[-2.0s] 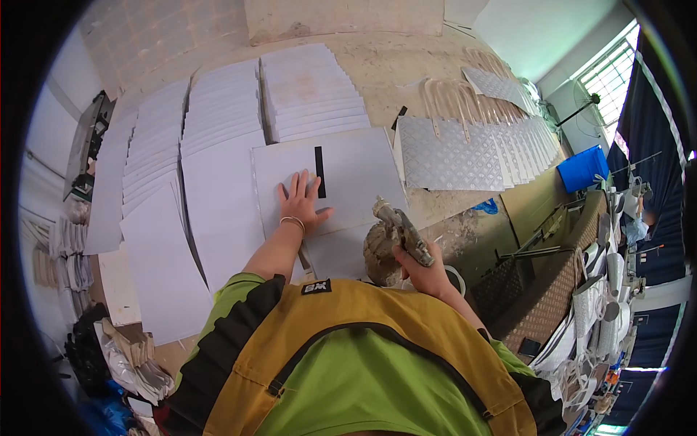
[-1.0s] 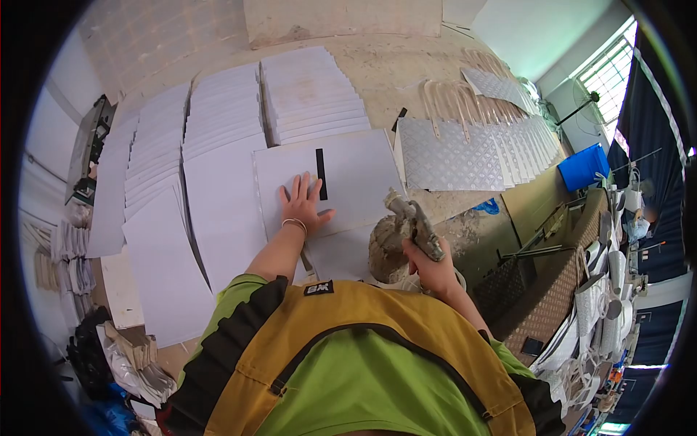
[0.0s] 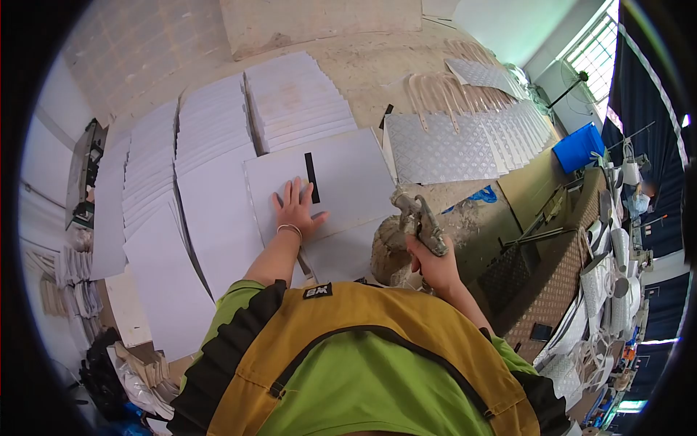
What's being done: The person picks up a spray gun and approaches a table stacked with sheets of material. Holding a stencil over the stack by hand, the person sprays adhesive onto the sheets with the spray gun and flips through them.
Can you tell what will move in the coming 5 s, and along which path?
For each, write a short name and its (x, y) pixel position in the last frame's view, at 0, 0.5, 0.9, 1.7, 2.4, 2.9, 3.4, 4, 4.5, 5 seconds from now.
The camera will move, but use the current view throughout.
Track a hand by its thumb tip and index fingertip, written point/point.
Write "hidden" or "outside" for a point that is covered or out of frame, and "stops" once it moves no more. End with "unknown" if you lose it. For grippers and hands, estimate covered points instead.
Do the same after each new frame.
metal spray gun with cup: (405, 227) (417, 222) (412, 227) (397, 235) (390, 237) (382, 234) (382, 224) (390, 211) (378, 198) (396, 171)
right hand: (408, 238)/(409, 241) (421, 228)/(422, 240) (415, 238)/(417, 245) (402, 247)/(404, 248) (395, 246)/(399, 255) (387, 247)/(390, 248) (390, 234)/(395, 244) (395, 221)/(399, 233) (383, 208)/(386, 215) (402, 173)/(403, 184)

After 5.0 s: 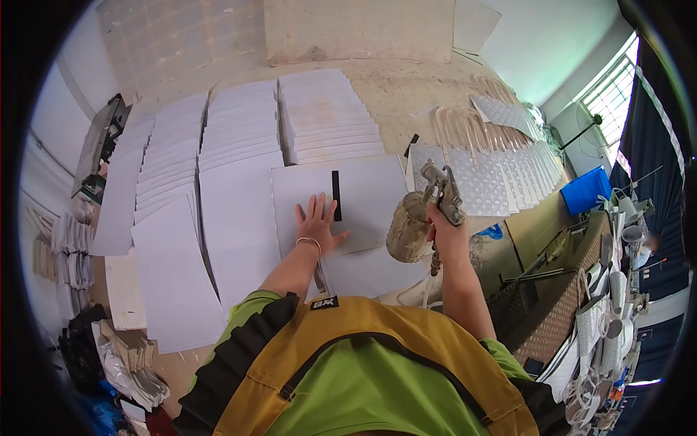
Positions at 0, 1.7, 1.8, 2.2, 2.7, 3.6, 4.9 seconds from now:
metal spray gun with cup: (426, 201) (416, 200) (412, 200) (410, 190) (422, 177) (410, 179) (405, 231)
right hand: (431, 203)/(430, 214) (420, 202)/(420, 209) (418, 203)/(418, 210) (414, 191)/(414, 200) (425, 173)/(426, 180) (417, 182)/(417, 189) (412, 245)/(414, 253)

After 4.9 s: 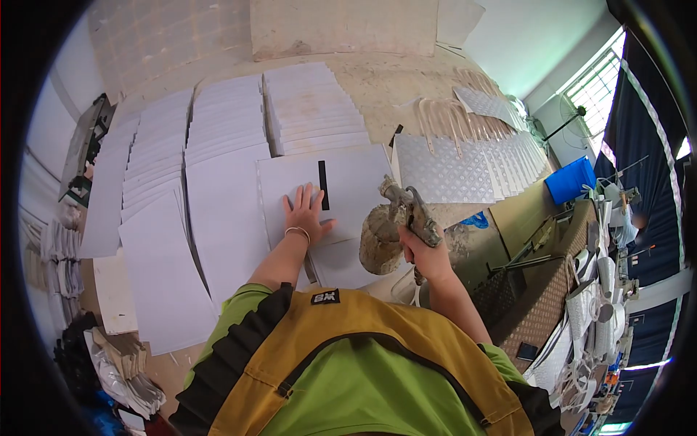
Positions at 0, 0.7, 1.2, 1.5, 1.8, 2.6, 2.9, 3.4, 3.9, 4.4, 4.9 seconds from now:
metal spray gun with cup: (394, 214) (409, 239) (411, 248) (417, 243) (418, 237) (433, 249) (419, 261) (265, 251) (322, 251) (324, 245) (305, 227)
white stencil board with black strip: (328, 194) (329, 192) (330, 197) (335, 204) (333, 207) (363, 191) (285, 205) (241, 219) (242, 212) (240, 208) (233, 209)
left hand: (333, 221)/(319, 192) (300, 201)/(300, 190) (264, 202)/(255, 204) (271, 220)/(270, 218) (274, 234)/(271, 224) (305, 213)/(304, 181) (239, 219)/(234, 187) (189, 229)/(189, 210) (184, 226)/(177, 210) (178, 217)/(172, 206) (175, 219)/(165, 206)
right hand: (402, 227)/(404, 235) (413, 250)/(410, 243) (414, 267)/(411, 260) (426, 259)/(420, 254) (429, 255)/(421, 250) (451, 262)/(442, 253) (454, 278)/(445, 255) (280, 258)/(278, 254) (352, 274)/(346, 252) (346, 259)/(343, 247) (319, 238)/(317, 231)

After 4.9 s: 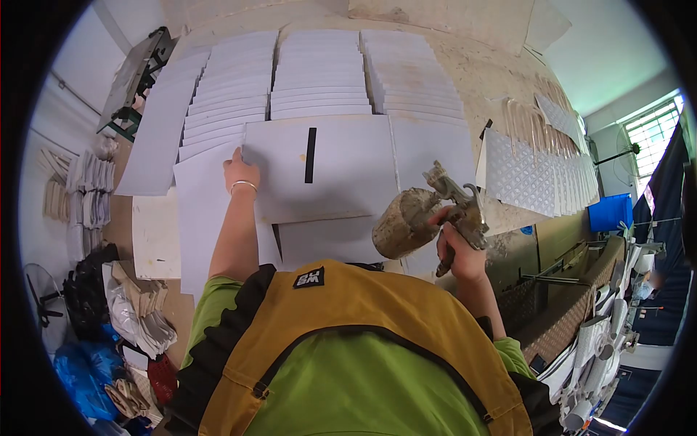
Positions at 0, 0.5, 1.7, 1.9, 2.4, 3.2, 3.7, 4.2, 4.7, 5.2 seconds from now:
metal spray gun with cup: (431, 210) (410, 193) (377, 177) (365, 189) (363, 199) (402, 209) (375, 206) (370, 190) (365, 173) (359, 161)
right hand: (447, 225)/(441, 216) (423, 200)/(419, 194) (378, 183)/(382, 190) (371, 195)/(374, 203) (373, 206)/(375, 216) (408, 217)/(410, 225) (385, 216)/(388, 223) (374, 202)/(379, 211) (368, 177)/(374, 182) (364, 163)/(370, 170)

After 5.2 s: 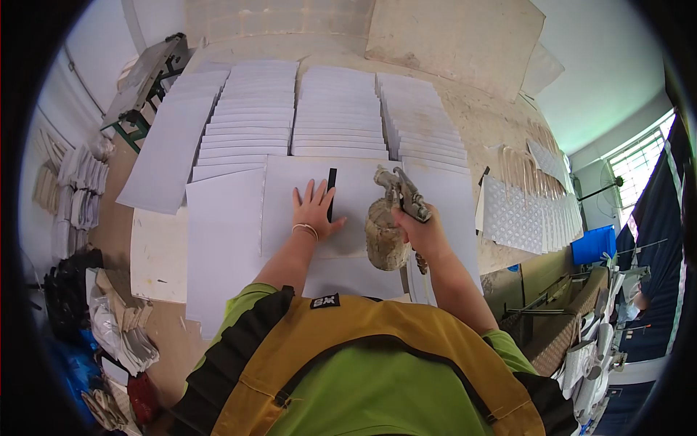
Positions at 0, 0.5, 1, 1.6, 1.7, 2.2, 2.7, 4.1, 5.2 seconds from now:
metal spray gun with cup: (391, 207) (391, 210) (436, 209) (440, 214) (437, 212) (424, 207) (429, 200) (410, 166) (414, 148)
right hand: (396, 209)/(399, 215) (396, 213)/(400, 220) (437, 210)/(437, 220) (443, 218)/(441, 227) (443, 216)/(441, 225) (431, 211)/(431, 220) (435, 201)/(435, 210) (414, 163)/(414, 173) (420, 140)/(420, 151)

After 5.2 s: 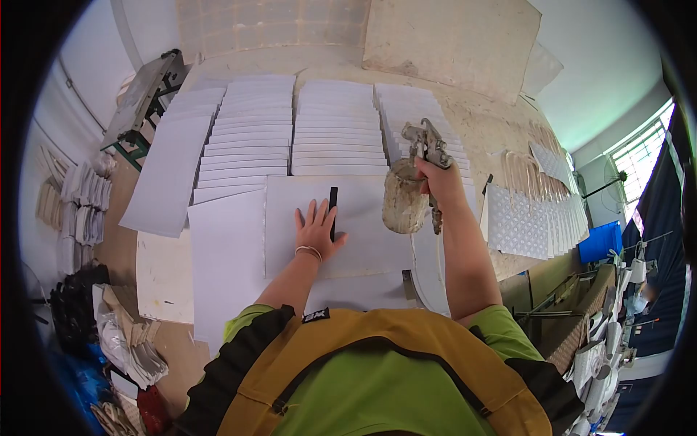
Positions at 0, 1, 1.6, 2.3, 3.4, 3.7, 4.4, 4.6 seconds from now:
metal spray gun with cup: (414, 167) (411, 143) (403, 147) (406, 155) (410, 173) (402, 175) (416, 168) (410, 162)
right hand: (420, 158)/(420, 169) (416, 134)/(418, 143) (407, 138)/(408, 147) (407, 149)/(408, 158) (411, 169)/(413, 178) (406, 171)/(408, 181) (417, 162)/(418, 171) (412, 157)/(414, 167)

